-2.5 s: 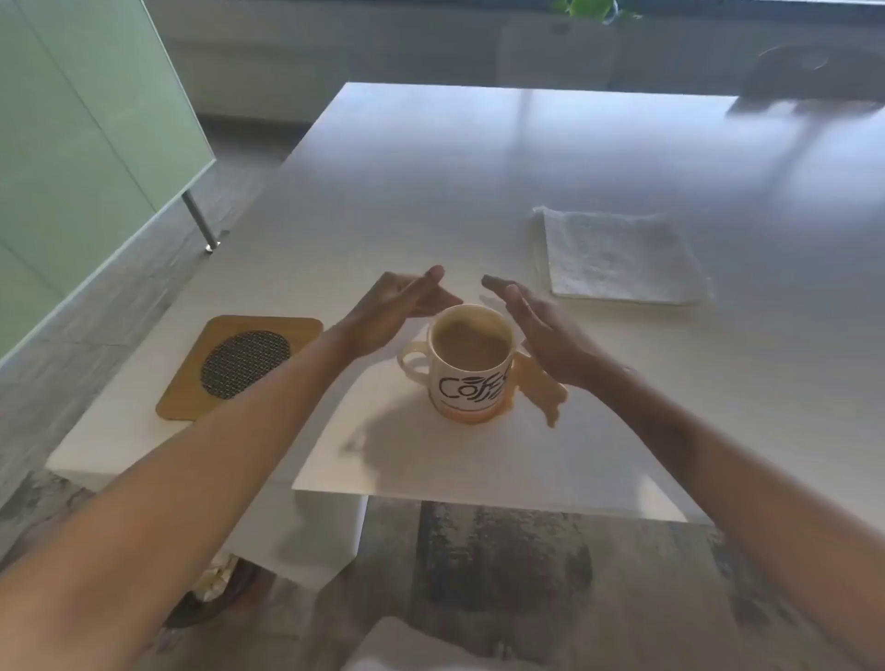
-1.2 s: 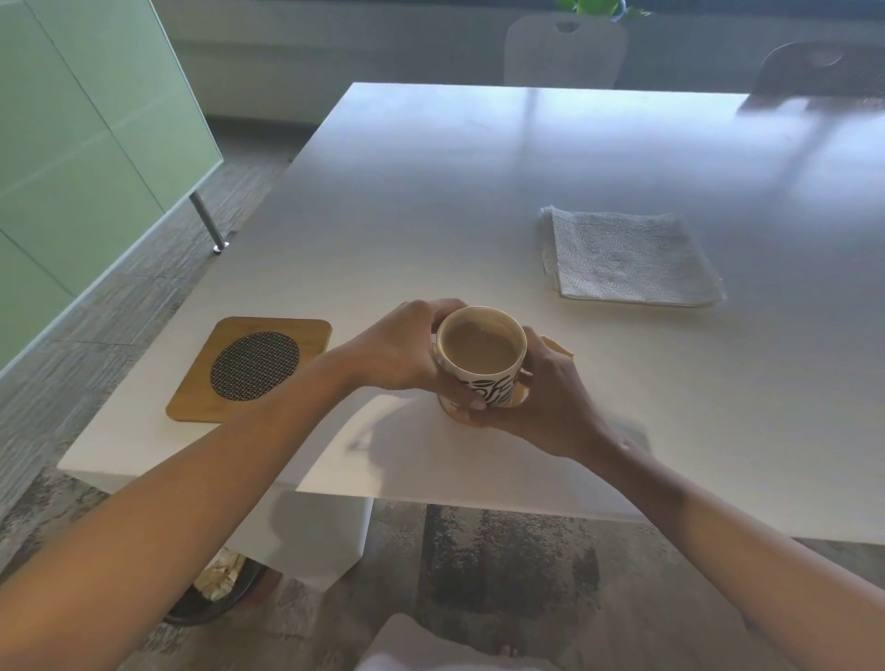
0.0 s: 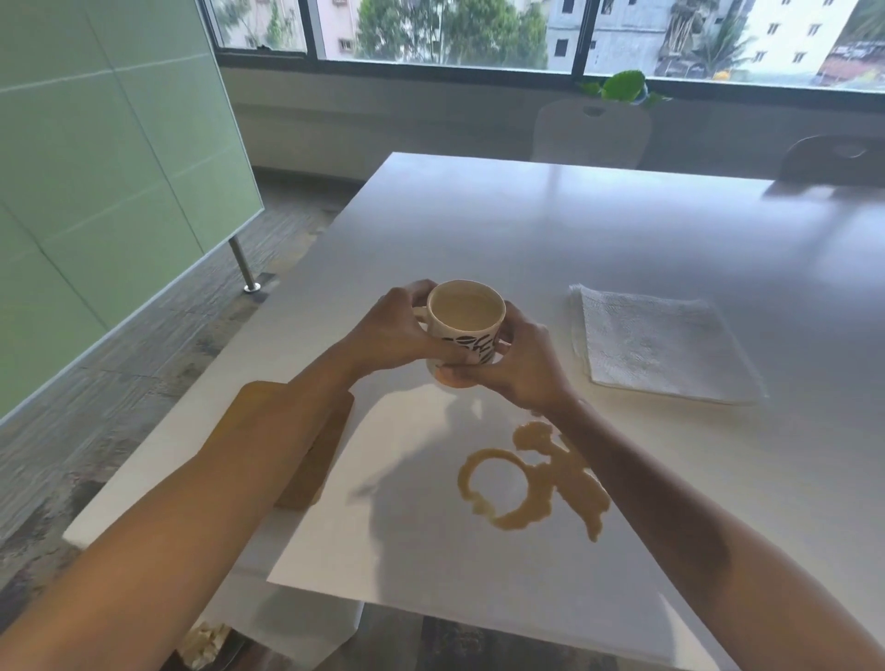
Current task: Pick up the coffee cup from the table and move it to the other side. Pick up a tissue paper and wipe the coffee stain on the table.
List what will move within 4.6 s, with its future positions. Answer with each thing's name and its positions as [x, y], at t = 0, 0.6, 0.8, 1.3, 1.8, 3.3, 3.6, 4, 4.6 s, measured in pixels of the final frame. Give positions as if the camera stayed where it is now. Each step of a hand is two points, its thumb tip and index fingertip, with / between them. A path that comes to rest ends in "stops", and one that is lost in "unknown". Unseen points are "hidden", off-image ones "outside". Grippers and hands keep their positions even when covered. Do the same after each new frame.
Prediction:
cream coffee mug with orange base: [465, 329] [435, 324] [435, 327] [437, 330] stops
white tissue paper sheet: [664, 344] [664, 344] [664, 344] [664, 344] [664, 344] [665, 331] [673, 316] [717, 300] [672, 374]
left hand: [476, 352]/[461, 300] [448, 346]/[433, 301] [448, 349]/[432, 305] [449, 352]/[434, 309] [449, 329]/[417, 281] [524, 385]/[516, 365] [529, 386]/[518, 355] [621, 347]/[573, 282] [649, 331]/[647, 337]
right hand: [444, 370]/[470, 311] [422, 361]/[442, 307] [424, 363]/[442, 310] [425, 370]/[443, 316] [438, 372]/[454, 306] [643, 343]/[638, 361] [707, 287]/[684, 289] [833, 227]/[787, 221] [777, 304]/[745, 295]

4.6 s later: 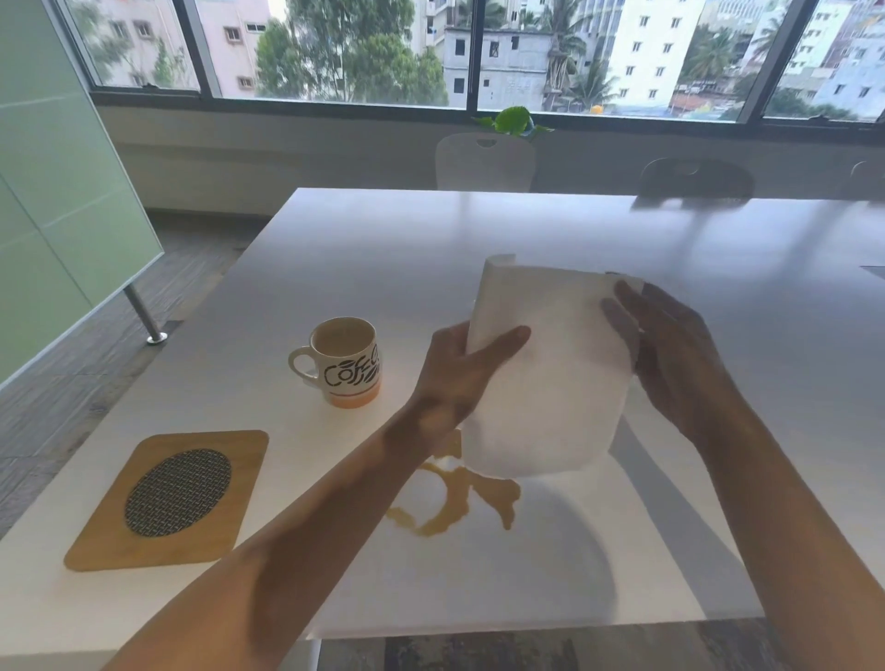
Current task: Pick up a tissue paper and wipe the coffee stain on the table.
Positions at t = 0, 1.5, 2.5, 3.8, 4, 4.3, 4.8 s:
white tissue paper sheet: [549, 368] [586, 439] [480, 444] [453, 457] [453, 458] [444, 458] [456, 458]
left hand: [521, 333]/[522, 339] [417, 401]/[427, 399] [414, 362]/[411, 392] [412, 368]/[410, 397] stops
right hand: [608, 299]/[589, 295] [591, 437]/[566, 427] [451, 442]/[449, 433] [441, 484]/[408, 465] [433, 500]/[406, 464] [428, 485]/[425, 447] [462, 464]/[446, 437]

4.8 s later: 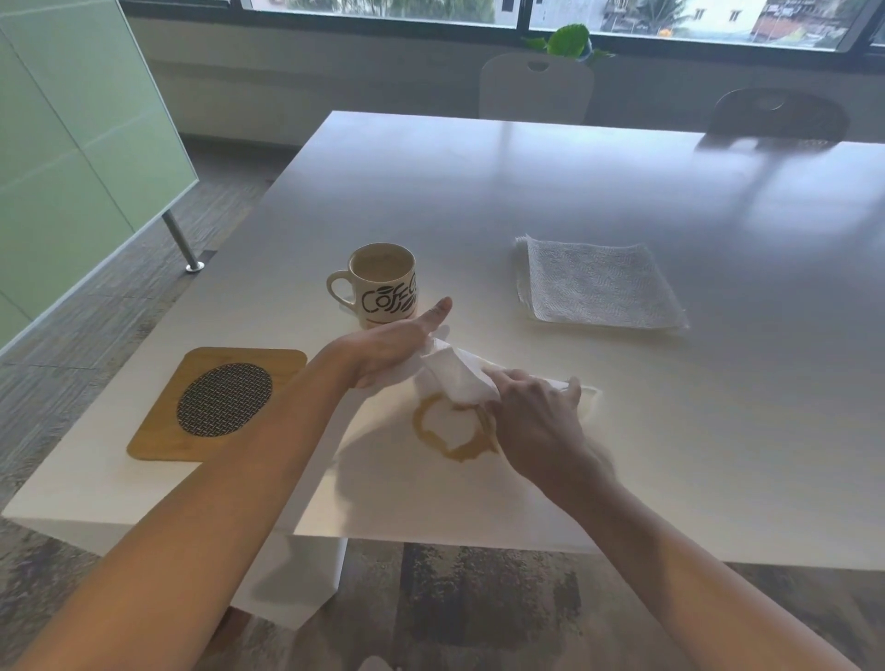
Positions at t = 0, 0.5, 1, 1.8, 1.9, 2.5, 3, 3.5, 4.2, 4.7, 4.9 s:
white tissue paper sheet: [495, 387] [483, 388] [478, 396] [426, 413] [420, 425] [442, 502] [526, 398] [539, 343] [528, 351] [525, 340] [527, 319]
left hand: [453, 299]/[445, 332] [452, 303]/[445, 334] [448, 300]/[441, 329] [451, 306]/[440, 335] [454, 307]/[434, 334] [450, 306]/[438, 324] [452, 307]/[447, 336] [477, 305]/[493, 334] [488, 292]/[499, 302] [478, 302]/[488, 300] [484, 308]/[487, 294]
right hand: [497, 397]/[481, 371] [521, 393]/[502, 393] [505, 404]/[482, 387] [434, 412]/[414, 403] [438, 420]/[410, 411] [456, 465]/[411, 477] [513, 413]/[496, 398] [526, 366]/[506, 350] [542, 363]/[527, 351] [570, 357]/[560, 345] [575, 370]/[560, 351]

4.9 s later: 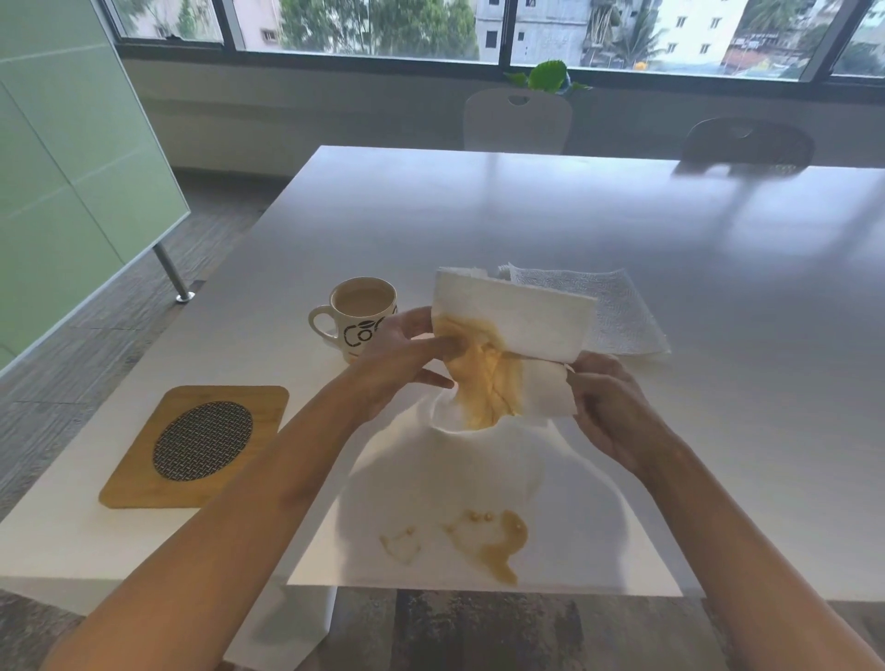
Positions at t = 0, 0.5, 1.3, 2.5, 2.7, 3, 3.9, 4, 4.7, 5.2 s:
white tissue paper sheet: [506, 351] [521, 374] [550, 358] [568, 328] [577, 330] [572, 344] [497, 378] [501, 384] [538, 411] [604, 364]
left hand: [463, 342]/[467, 327] [450, 330]/[478, 322] [485, 387]/[498, 384] [559, 414]/[487, 319] [538, 415]/[501, 332] [520, 416]/[535, 407] [500, 372]/[523, 383] [490, 377]/[508, 382] [527, 409]/[523, 399] [454, 386]/[452, 378]
right hand: [556, 402]/[540, 383] [549, 374]/[540, 367] [595, 335]/[587, 311] [600, 292]/[594, 305] [601, 288]/[602, 299] [604, 291]/[601, 292] [516, 421]/[483, 395] [542, 389]/[522, 369] [533, 413]/[536, 386] [626, 374]/[627, 359]

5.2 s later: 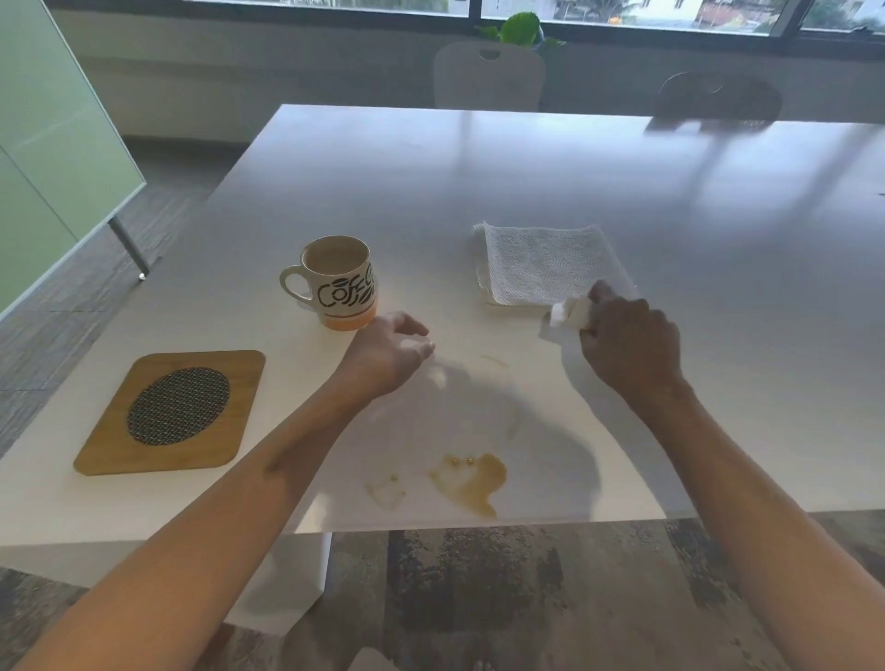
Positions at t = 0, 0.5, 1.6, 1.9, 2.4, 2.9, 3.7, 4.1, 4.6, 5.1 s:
white tissue paper sheet: [577, 313] [483, 342] [476, 433] [454, 443] [399, 453] [304, 465] [394, 432] [441, 387] [460, 352] [465, 365]
left hand: [431, 341]/[429, 334] [406, 354]/[403, 336] [409, 359]/[404, 335] [405, 363]/[404, 338] [399, 363]/[401, 347] [399, 360]/[404, 346] [401, 344]/[395, 351] [417, 328]/[421, 349] [425, 349]/[435, 346] [434, 324]/[451, 332]
right hand: [597, 321]/[598, 306] [503, 357]/[491, 352] [505, 440]/[489, 447] [470, 444]/[473, 456] [415, 455]/[414, 461] [326, 475]/[321, 482] [389, 424]/[368, 415] [448, 382]/[424, 372] [477, 358]/[466, 335] [497, 362]/[479, 353]

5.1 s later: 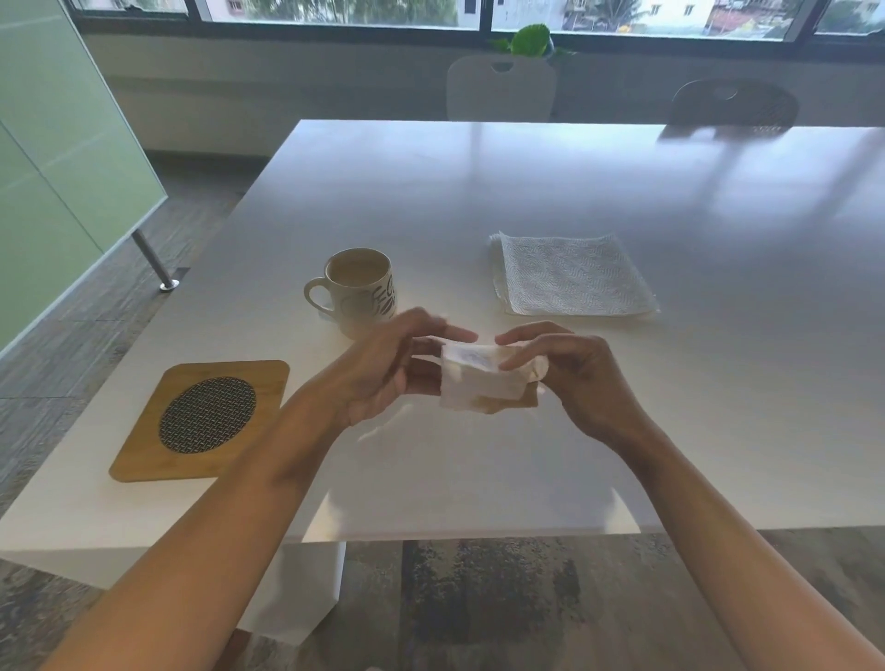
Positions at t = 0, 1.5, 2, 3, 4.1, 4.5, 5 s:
white tissue paper sheet: [488, 376] [505, 348] [417, 363] [360, 544] [456, 472] [394, 480] [602, 482]
left hand: [457, 336]/[473, 344] [368, 358]/[382, 346] [366, 349]/[382, 346] [368, 356]/[383, 347] [372, 354]/[381, 357] [377, 355]/[378, 358] [375, 360]/[378, 363]
right hand: [519, 373]/[502, 365] [514, 356]/[508, 349] [432, 375]/[412, 366] [400, 502]/[369, 494] [470, 518]/[441, 464] [423, 505]/[395, 466] [618, 518]/[623, 485]

